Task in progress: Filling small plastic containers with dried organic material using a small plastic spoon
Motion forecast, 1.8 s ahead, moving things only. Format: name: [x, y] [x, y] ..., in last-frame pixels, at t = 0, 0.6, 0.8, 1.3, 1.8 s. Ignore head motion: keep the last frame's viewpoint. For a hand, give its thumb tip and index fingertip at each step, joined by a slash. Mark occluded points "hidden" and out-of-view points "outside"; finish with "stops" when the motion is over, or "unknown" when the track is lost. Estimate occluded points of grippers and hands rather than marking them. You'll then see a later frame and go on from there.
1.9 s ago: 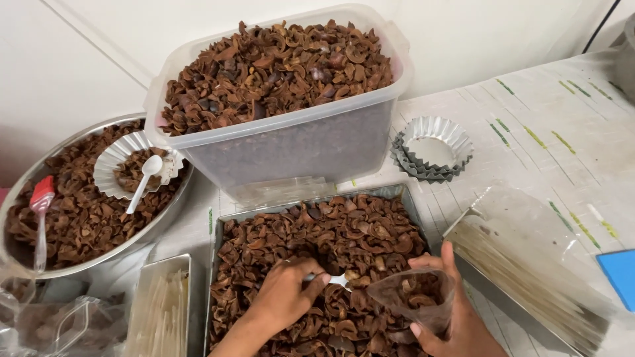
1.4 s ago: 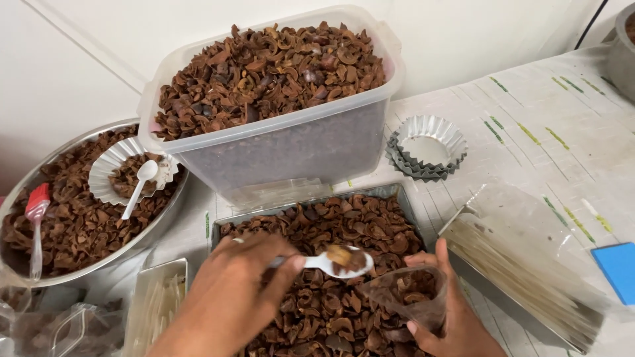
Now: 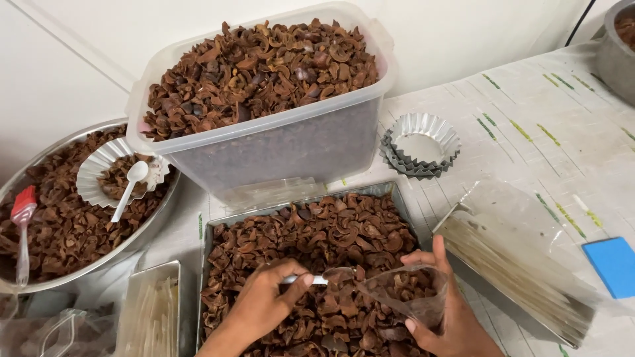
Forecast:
white plastic spoon: [316, 280] [352, 271] [379, 266] [275, 259] [294, 280]
left hand: [310, 283]/[311, 287] [336, 274]/[329, 280] [365, 267]/[360, 262] [266, 260]/[256, 256] [304, 287]/[304, 284]

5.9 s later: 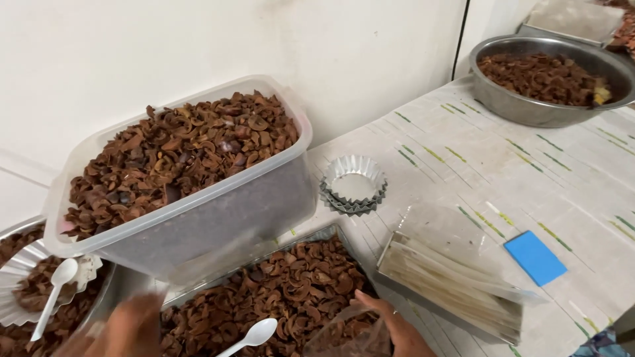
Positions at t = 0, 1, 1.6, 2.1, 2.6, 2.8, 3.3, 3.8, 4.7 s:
white plastic spoon: [243, 342] [247, 345] [258, 328] [266, 336] [257, 341] [262, 338] [273, 333] [275, 342] [270, 314]
small clear plastic bag of dried peel: [352, 335] [354, 331] [358, 330] [359, 327] [359, 330] [355, 330] [363, 334] [370, 331] [364, 315]
left hand: [170, 318]/[177, 311] [238, 356]/outside outside/[248, 336] outside/[259, 342] outside [251, 356]/[242, 345] [268, 344]/[271, 337] outside/[268, 346] outside/[247, 317]
right hand: outside/[357, 288] [358, 341]/[360, 285] [357, 346]/[359, 284] [361, 345]/[362, 282] [358, 348]/[361, 285] [361, 350]/[360, 286] [357, 354]/[358, 297] [362, 353]/[365, 293] [354, 353]/[347, 297]

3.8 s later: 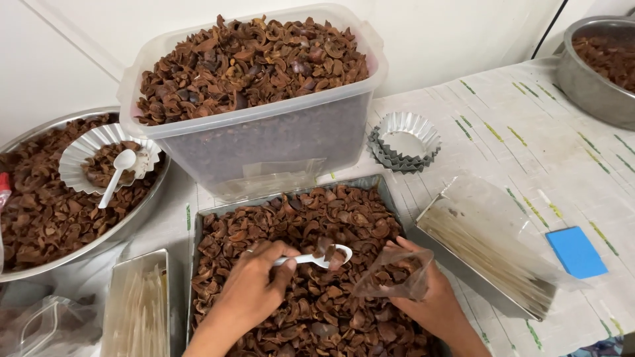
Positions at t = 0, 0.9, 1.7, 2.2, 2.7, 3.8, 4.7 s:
white plastic spoon: [310, 259] [332, 218] [374, 258] [398, 232] [372, 248] [417, 246] [392, 240]
small clear plastic bag of dried peel: [395, 275] [398, 255] [339, 302] [320, 284] [312, 251] [295, 271] [294, 268]
left hand: [291, 270]/[299, 263] [298, 255]/[305, 219] [336, 274]/[345, 275] [329, 299]/[331, 269] [352, 281]/[270, 221] [298, 303]/[234, 230] [296, 307]/[237, 227]
right hand: [383, 291]/[396, 241] [383, 285]/[383, 237] [371, 280]/[341, 258] [388, 250]/[364, 250] [374, 263]/[361, 270] [421, 248]/[437, 258] [413, 237]/[412, 250]

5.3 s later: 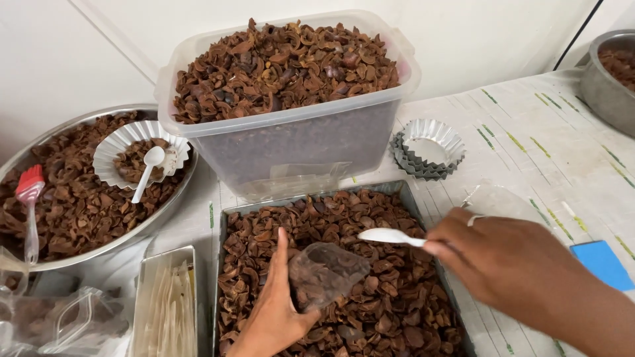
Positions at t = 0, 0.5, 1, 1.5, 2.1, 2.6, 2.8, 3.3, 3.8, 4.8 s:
white plastic spoon: [412, 240] [398, 279] [418, 250] [391, 245] [384, 279] [412, 246] [371, 254] [434, 283] [370, 282] [400, 231]
small clear plastic bag of dried peel: [324, 274] [316, 275] [318, 271] [322, 276] [313, 273] [314, 274] [319, 278] [303, 271] [295, 271] [306, 270]
left hand: [323, 311]/[277, 227] [317, 300]/[270, 228] [327, 294]/[274, 228] [325, 306]/[279, 229] [316, 302]/[267, 228] [325, 306]/[260, 230] [327, 310]/[269, 230] [308, 301]/[250, 227] [312, 302]/[243, 228] [319, 307]/[253, 229]
right hand: [434, 257]/[435, 245] [397, 277]/[412, 286] [441, 244]/[438, 259] [416, 261]/[411, 244] [387, 276]/[390, 285] [431, 239]/[433, 253] [391, 253]/[401, 255] [439, 279]/[459, 291] [371, 275]/[378, 287] [422, 244]/[433, 227]

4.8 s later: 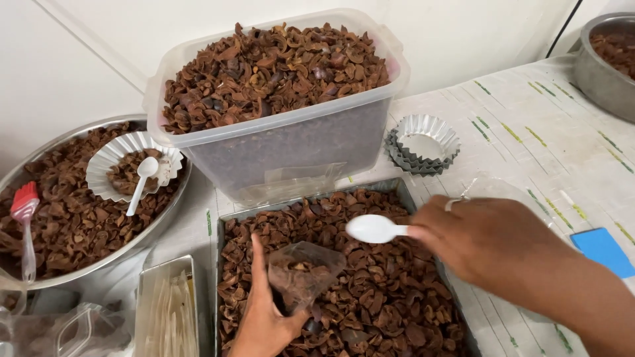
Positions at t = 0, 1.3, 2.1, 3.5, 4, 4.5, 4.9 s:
white plastic spoon: [395, 230] [388, 243] [403, 262] [340, 247] [401, 267] [371, 272] [393, 238]
right hand: [417, 242]/[428, 224] [408, 238]/[412, 252] [410, 260]/[427, 272] [355, 251]/[378, 250] [410, 267]/[421, 278] [379, 267]/[380, 277] [415, 232]/[417, 241]

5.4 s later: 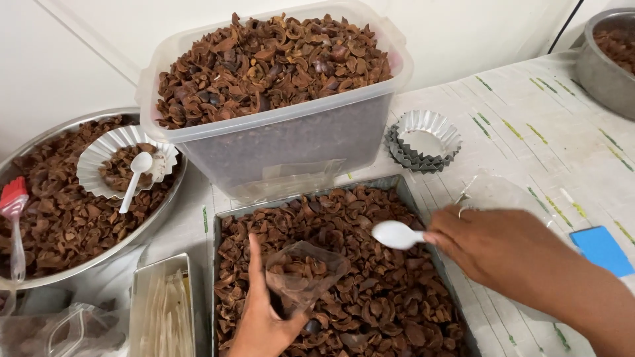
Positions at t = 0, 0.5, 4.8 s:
white plastic spoon: [415, 236] [362, 283] hidden
small clear plastic bag of dried peel: [304, 274] [290, 270] hidden
right hand: [429, 247]/[448, 242] [364, 279]/[366, 289] unknown

